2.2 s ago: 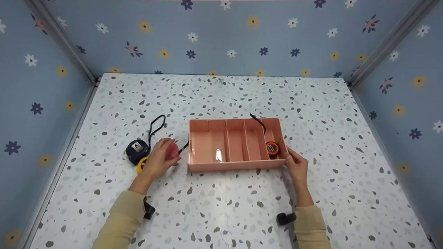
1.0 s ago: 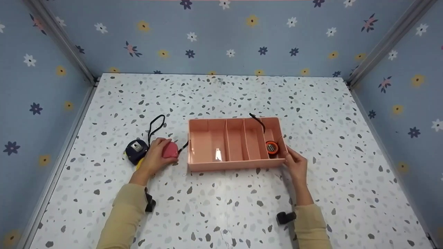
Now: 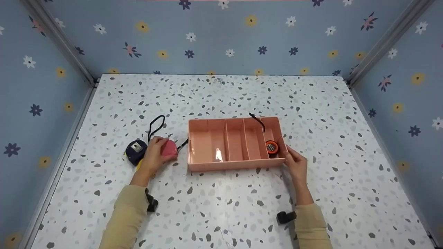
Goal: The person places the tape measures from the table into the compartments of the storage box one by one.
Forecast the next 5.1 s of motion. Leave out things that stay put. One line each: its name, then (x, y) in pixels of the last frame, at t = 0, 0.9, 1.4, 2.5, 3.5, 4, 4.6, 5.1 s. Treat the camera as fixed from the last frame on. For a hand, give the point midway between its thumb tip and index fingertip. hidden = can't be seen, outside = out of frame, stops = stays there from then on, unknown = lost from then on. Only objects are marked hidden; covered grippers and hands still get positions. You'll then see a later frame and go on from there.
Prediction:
pink tape measure: (169, 149) (170, 145) (172, 142) (188, 139) (209, 139) (220, 140) (233, 140) (241, 139)
left hand: (168, 144) (169, 140) (171, 136) (188, 132) (209, 133) (220, 134) (232, 135) (240, 133)

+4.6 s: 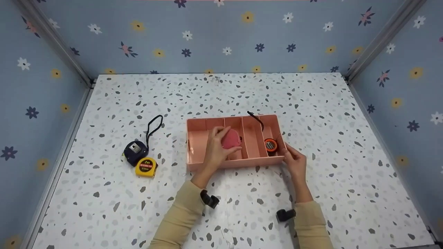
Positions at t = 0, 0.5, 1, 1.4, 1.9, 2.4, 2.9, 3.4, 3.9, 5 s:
pink tape measure: (231, 139) (239, 138) (247, 138) (253, 137) (255, 137) (258, 137) (257, 137) (257, 138) (257, 140) (257, 143)
left hand: (230, 133) (238, 132) (246, 132) (251, 133) (254, 133) (255, 133) (255, 134) (255, 135) (254, 138) (253, 141)

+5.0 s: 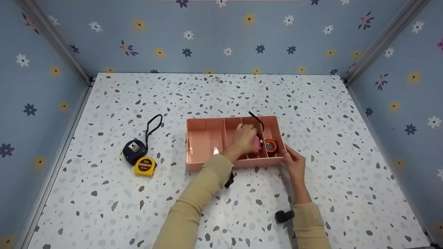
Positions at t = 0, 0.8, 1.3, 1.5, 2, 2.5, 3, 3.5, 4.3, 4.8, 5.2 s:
left hand: (252, 142) (250, 143) (251, 143) (251, 143) (252, 145) (253, 141) (250, 137) (243, 134) (220, 129) (202, 130) unknown

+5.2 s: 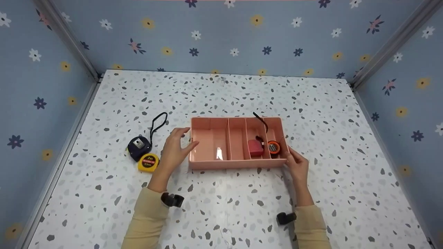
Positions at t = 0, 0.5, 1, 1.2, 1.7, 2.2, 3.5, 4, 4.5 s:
yellow tape measure: (148, 163) (148, 163) (148, 163) (148, 163) (148, 163) (150, 162) (154, 158) (160, 153) (170, 149)

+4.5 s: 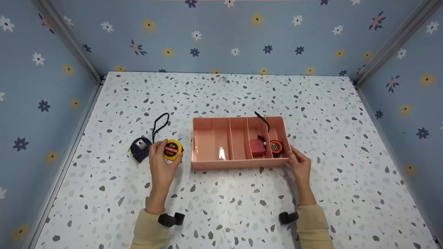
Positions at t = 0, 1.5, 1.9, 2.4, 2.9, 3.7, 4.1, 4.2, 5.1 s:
yellow tape measure: (172, 150) (212, 141) (219, 139) (228, 138) (234, 137) (239, 136) stops
left hand: (170, 144) (210, 135) (218, 134) (227, 133) (233, 133) (238, 133) stops

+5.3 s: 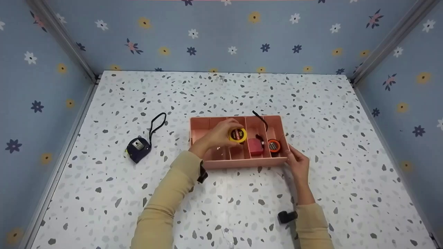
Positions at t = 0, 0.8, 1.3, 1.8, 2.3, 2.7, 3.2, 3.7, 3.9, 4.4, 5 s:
left hand: (236, 133) (237, 136) (237, 137) (236, 138) (236, 140) (235, 140) (236, 139) (236, 134) (237, 132) (232, 131) (220, 129)

